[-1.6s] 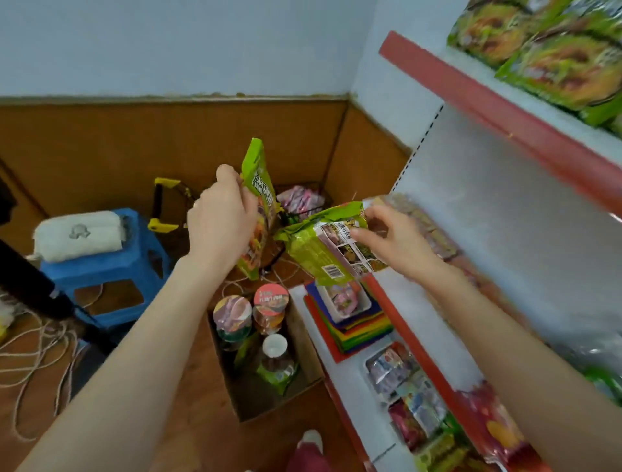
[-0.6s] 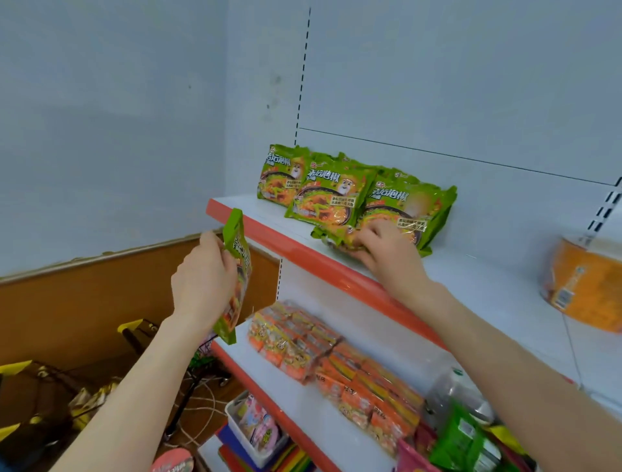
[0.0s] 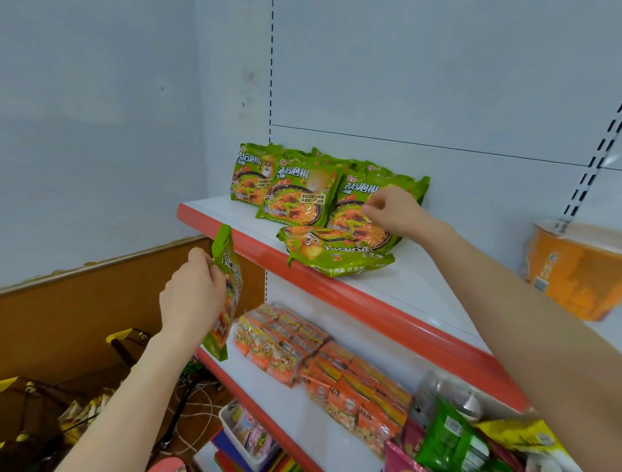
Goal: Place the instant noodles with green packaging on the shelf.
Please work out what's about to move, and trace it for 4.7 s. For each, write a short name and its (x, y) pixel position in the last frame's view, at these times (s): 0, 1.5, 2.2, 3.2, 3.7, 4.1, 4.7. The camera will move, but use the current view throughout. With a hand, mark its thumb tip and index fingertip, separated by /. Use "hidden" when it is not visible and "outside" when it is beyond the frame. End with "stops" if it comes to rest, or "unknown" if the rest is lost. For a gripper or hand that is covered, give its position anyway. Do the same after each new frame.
green instant noodle packet: (335, 251) (351, 224) (369, 213) stops
green instant noodle packet: (226, 292) (228, 287) (194, 257) (237, 157) (246, 181) (234, 190) (234, 190)
left hand: (212, 263)/(206, 262) (213, 254)/(210, 255) (170, 218)/(172, 218) (249, 226)/(232, 205) (250, 226)/(235, 204) (222, 230)/(216, 235) outside
right hand: (362, 208)/(363, 219) (340, 212)/(325, 211) (223, 214)/(221, 182) (251, 150)/(258, 133) (259, 172)/(264, 159) (193, 152)/(194, 154) (48, 401)/(54, 395)

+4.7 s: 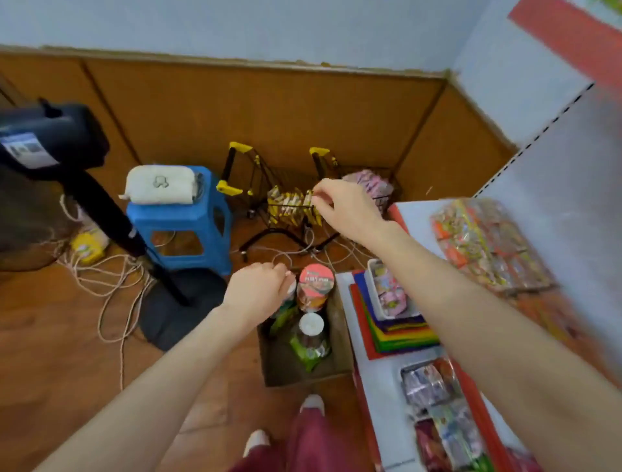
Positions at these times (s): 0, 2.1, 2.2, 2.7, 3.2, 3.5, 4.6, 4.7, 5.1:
green instant noodle packet: (282, 319) (290, 323) (291, 321) (295, 314) (315, 271) (374, 226) outside outside outside
green instant noodle packet: (307, 356) (312, 360) (312, 359) (313, 344) (345, 319) (429, 316) hidden hidden outside
left hand: (289, 280)/(274, 287) (279, 339)/(279, 335) (280, 338)/(280, 333) (279, 330)/(278, 324) (290, 269)/(288, 265) (341, 185)/(333, 182) outside outside outside
right hand: (315, 194)/(315, 190) (319, 367)/(316, 369) (321, 365)/(318, 366) (322, 347)/(321, 350) (362, 307)/(362, 311) (460, 274)/(454, 274) outside outside outside

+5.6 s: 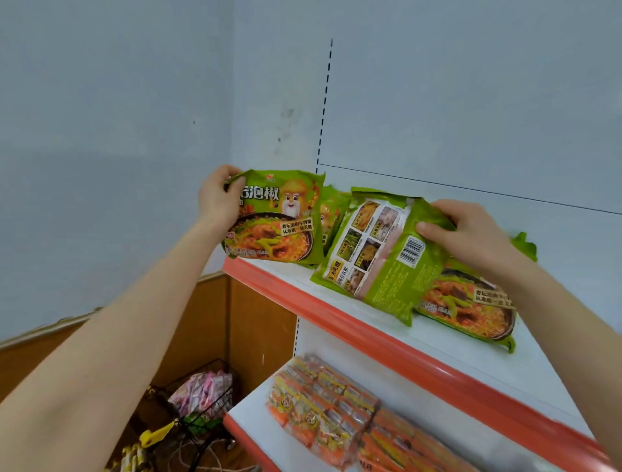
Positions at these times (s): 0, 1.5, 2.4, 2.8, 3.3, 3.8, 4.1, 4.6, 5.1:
green instant noodle packet: (275, 218) (295, 239) stops
green instant noodle packet: (381, 253) (370, 227) (406, 235) (376, 249) (364, 258) stops
left hand: (241, 175)/(244, 174) (319, 226)/(323, 216) (337, 191)/(336, 172) (345, 313)/(330, 278) (345, 309)/(329, 278) (337, 326)/(320, 311) (260, 408)/(247, 406) outside outside
right hand: (416, 223)/(415, 227) (453, 239)/(427, 210) (394, 199)/(399, 174) (398, 233)/(415, 242) (377, 261)/(405, 252) (350, 237)/(354, 226) (237, 306)/(237, 293) outside outside

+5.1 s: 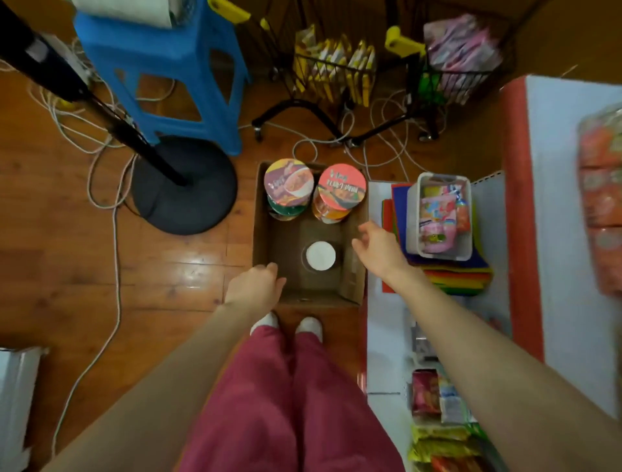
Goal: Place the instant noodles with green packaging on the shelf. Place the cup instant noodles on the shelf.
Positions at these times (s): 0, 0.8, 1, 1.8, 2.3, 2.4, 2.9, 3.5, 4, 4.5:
purple-red noodle cup: (289, 184) (289, 184) (289, 181) (287, 185) (300, 119) (305, 83) hidden hidden hidden hidden
purple-red noodle cup: (320, 257) (317, 254) (316, 254) (318, 251) (345, 255) (348, 262) hidden hidden hidden hidden
left hand: (284, 274)/(271, 274) (295, 209)/(271, 188) (294, 198)/(265, 184) (273, 195)/(259, 188) (241, 101)/(234, 92) (219, 35)/(215, 33) unknown
right hand: (354, 239)/(359, 228) (305, 264)/(327, 240) (301, 264)/(324, 238) (310, 260)/(327, 231) (331, 271)/(351, 219) (332, 279)/(358, 219) unknown

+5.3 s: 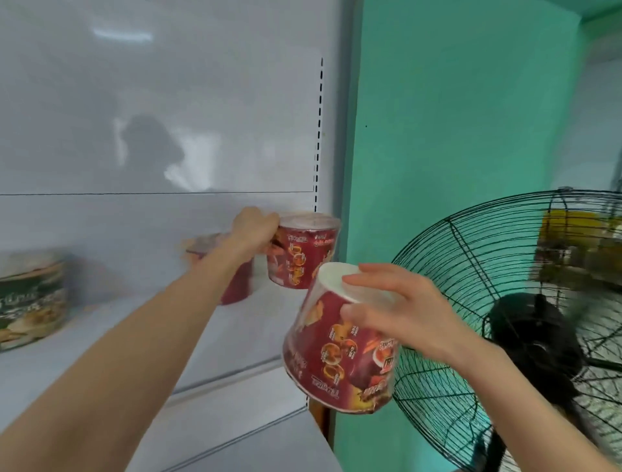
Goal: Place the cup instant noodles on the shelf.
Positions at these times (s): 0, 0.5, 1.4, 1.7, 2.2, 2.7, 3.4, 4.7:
purple-red noodle cup: (302, 250) (298, 270) (305, 279) (305, 279) (309, 269) (305, 253) (291, 261) (291, 261)
purple-red noodle cup: (344, 339) (361, 299) (272, 213) (284, 196) (307, 180) (270, 198) (260, 214) (260, 214)
left hand: (275, 221)/(277, 234) (290, 224)/(284, 250) (221, 191)/(229, 194) (222, 169)/(231, 190) (296, 294)/(297, 269) (289, 261)/(290, 267) (273, 314)/(265, 321) (118, 384)/(98, 417)
right hand: (340, 329)/(330, 290) (347, 276)/(349, 248) (317, 169)/(317, 194) (318, 161)/(329, 193) (346, 166)/(346, 176) (303, 176)/(304, 180) (298, 196)/(299, 206) (126, 270)/(130, 266)

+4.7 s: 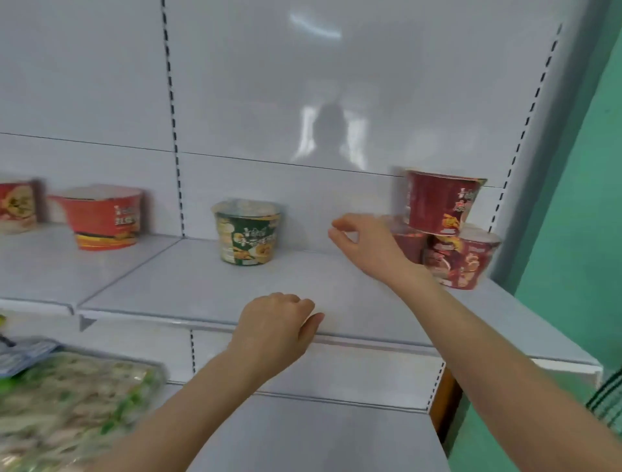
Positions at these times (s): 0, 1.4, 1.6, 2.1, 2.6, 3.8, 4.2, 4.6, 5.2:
right hand: (331, 229)/(330, 226) outside outside outside outside outside outside outside outside

